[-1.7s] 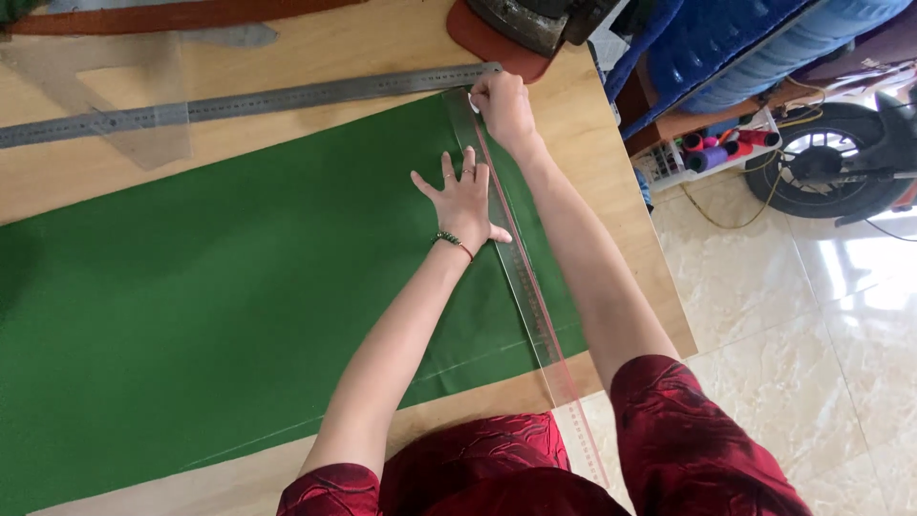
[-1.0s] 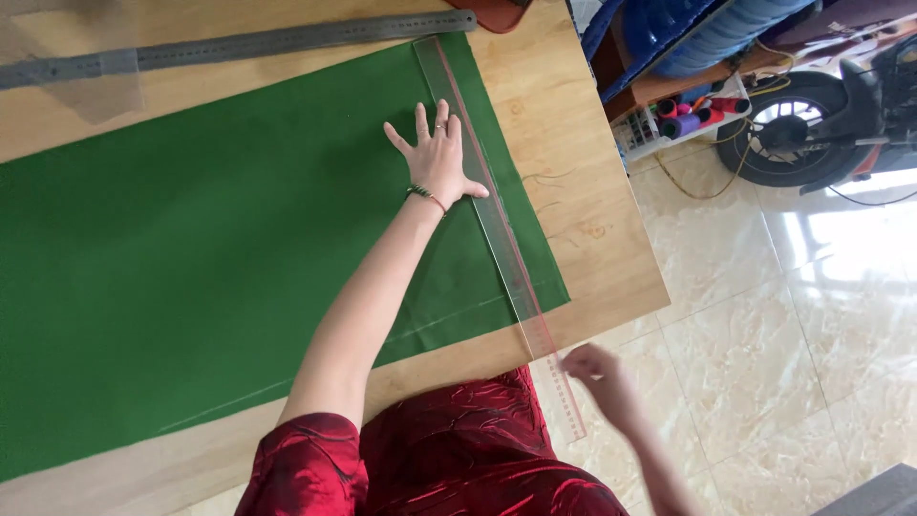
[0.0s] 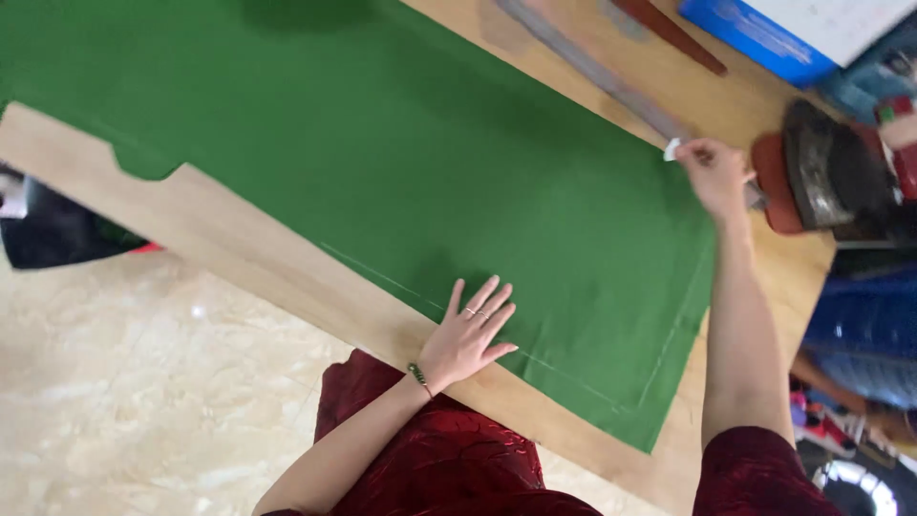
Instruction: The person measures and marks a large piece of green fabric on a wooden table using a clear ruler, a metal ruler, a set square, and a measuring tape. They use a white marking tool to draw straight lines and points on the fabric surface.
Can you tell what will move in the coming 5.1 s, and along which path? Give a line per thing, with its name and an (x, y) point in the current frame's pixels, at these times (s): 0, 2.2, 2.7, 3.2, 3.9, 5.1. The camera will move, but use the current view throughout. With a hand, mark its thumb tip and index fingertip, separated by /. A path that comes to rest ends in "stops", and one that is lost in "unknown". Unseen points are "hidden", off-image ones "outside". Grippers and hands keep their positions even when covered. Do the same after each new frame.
clear ruler with red markings: (630, 89) (608, 56) stops
long metal ruler: (566, 50) (405, 6) (407, 4) outside (615, 63) (615, 63)
white tailor's chalk: (671, 149) (394, 92) (373, 1) outside (435, 133) (695, 451)
white measuring tape: hidden hidden outside outside outside (400, 254)
right hand: (677, 151)/(679, 152) (396, 95)/(404, 98) outside/(385, 11) outside (422, 142)/(410, 145) (692, 452)/(683, 445)

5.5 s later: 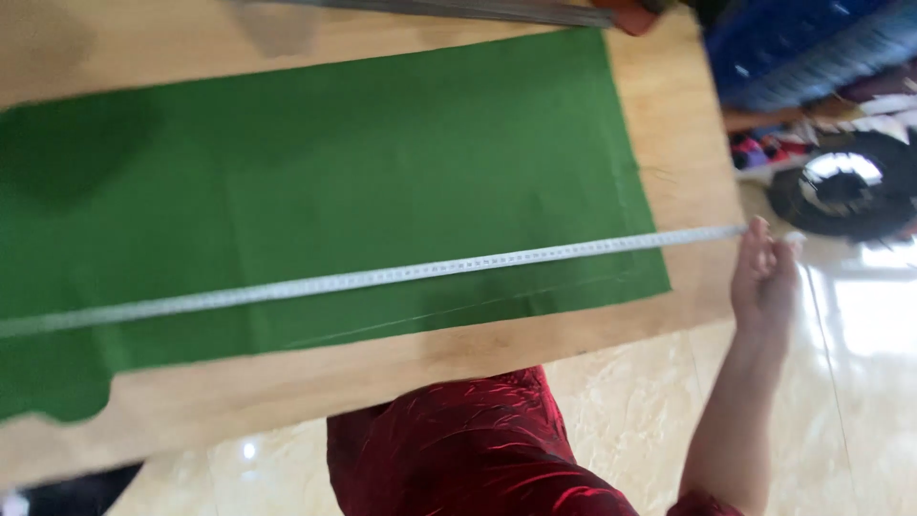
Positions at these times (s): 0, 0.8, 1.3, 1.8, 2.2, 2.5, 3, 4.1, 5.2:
white tailor's chalk: (792, 236) (397, 235) (295, 251) (300, 251) (299, 251) (290, 253) (290, 251) (295, 251) (264, 261)
white measuring tape: (287, 290) (261, 323) (289, 230) (302, 225) (301, 223) (288, 223) (286, 221) (294, 222) (262, 235)
large green fabric: (229, 215) (229, 215) (253, 234) (265, 256) (257, 251) (246, 245) (242, 237) (256, 244) (223, 223)
right hand: (778, 240)/(776, 239) (397, 233)/(400, 235) (299, 255)/(304, 257) (301, 254)/(309, 257) (299, 253)/(308, 254) (289, 253)/(300, 255) (287, 252)/(302, 254) (294, 253)/(305, 255) (267, 265)/(272, 268)

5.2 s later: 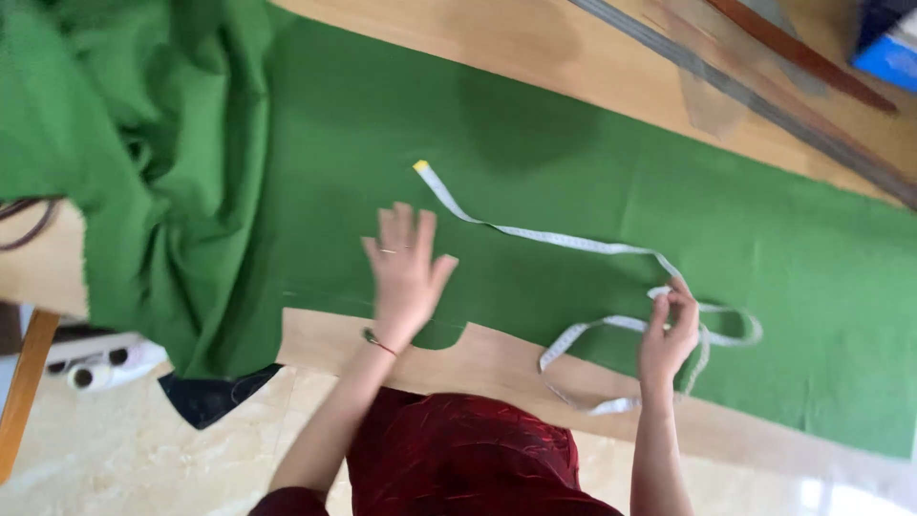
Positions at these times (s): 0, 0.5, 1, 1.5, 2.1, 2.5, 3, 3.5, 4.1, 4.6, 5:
white tailor's chalk: (659, 292) (817, 403) outside outside outside outside outside outside outside outside outside
white measuring tape: (673, 272) (664, 336) (629, 354) (694, 375) (667, 364) (672, 364) (672, 364) (694, 368) (683, 365) (675, 364) (673, 365)
left hand: (451, 258)/(429, 213) (628, 375)/(634, 369) (674, 358)/(662, 364) (760, 375)/(758, 364) (858, 469)/(889, 438) (856, 473)/(889, 438) (842, 464)/(883, 437) (848, 466)/(884, 436) (851, 455)/(892, 428) (865, 457)/(900, 430) (865, 455)/(901, 430)
right hand: (662, 298)/(664, 301) (813, 407)/(804, 400) outside outside outside outside outside outside outside outside outside

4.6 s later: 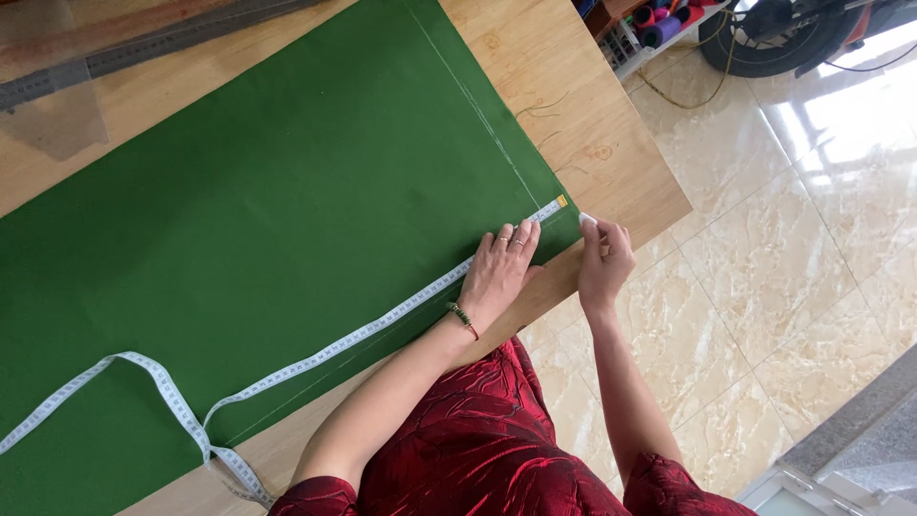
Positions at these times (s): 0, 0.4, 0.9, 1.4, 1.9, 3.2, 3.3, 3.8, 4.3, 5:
white tailor's chalk: (586, 218) (577, 206) (573, 202) (572, 203) (580, 228) (548, 231) (544, 232) (542, 229) (479, 269) (399, 319)
left hand: (538, 269)/(537, 225) (537, 267)/(538, 223) (559, 266)/(554, 207) (561, 264)/(559, 204) (556, 277)/(541, 218) (452, 336)/(423, 291) (422, 360)/(391, 315) (407, 367)/(377, 325) (398, 359)/(386, 324) (399, 363)/(388, 326)
right hand: (586, 221)/(585, 222) (579, 208)/(583, 206) (571, 204)/(575, 202) (571, 206)/(575, 209) (582, 226)/(585, 228) (549, 232)/(547, 232) (549, 232)/(547, 232) (546, 228)/(546, 229) (466, 274)/(468, 279) (401, 327)/(406, 328)

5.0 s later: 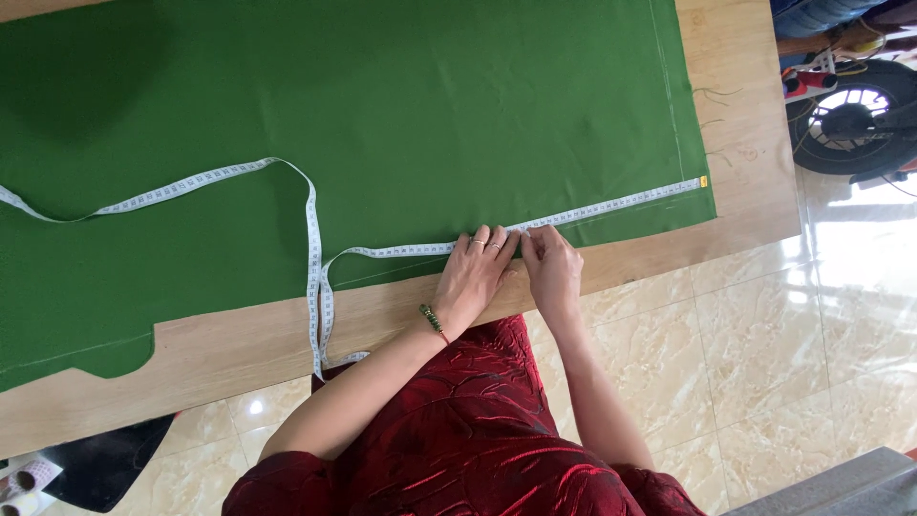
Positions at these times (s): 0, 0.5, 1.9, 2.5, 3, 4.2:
white tailor's chalk: (526, 234) (527, 233) (544, 225) (539, 225) (544, 224) (526, 229)
white measuring tape: (321, 284) (324, 282) (273, 293) outside (115, 311) (75, 333)
left hand: (513, 273)/(517, 235) (511, 267)/(516, 239) (161, 330)/(161, 360) outside unknown
right hand: (526, 241)/(529, 245) (532, 234)/(529, 231) (547, 228)/(555, 227) (546, 223)/(549, 226) (548, 223)/(550, 226) (533, 229)/(532, 234)

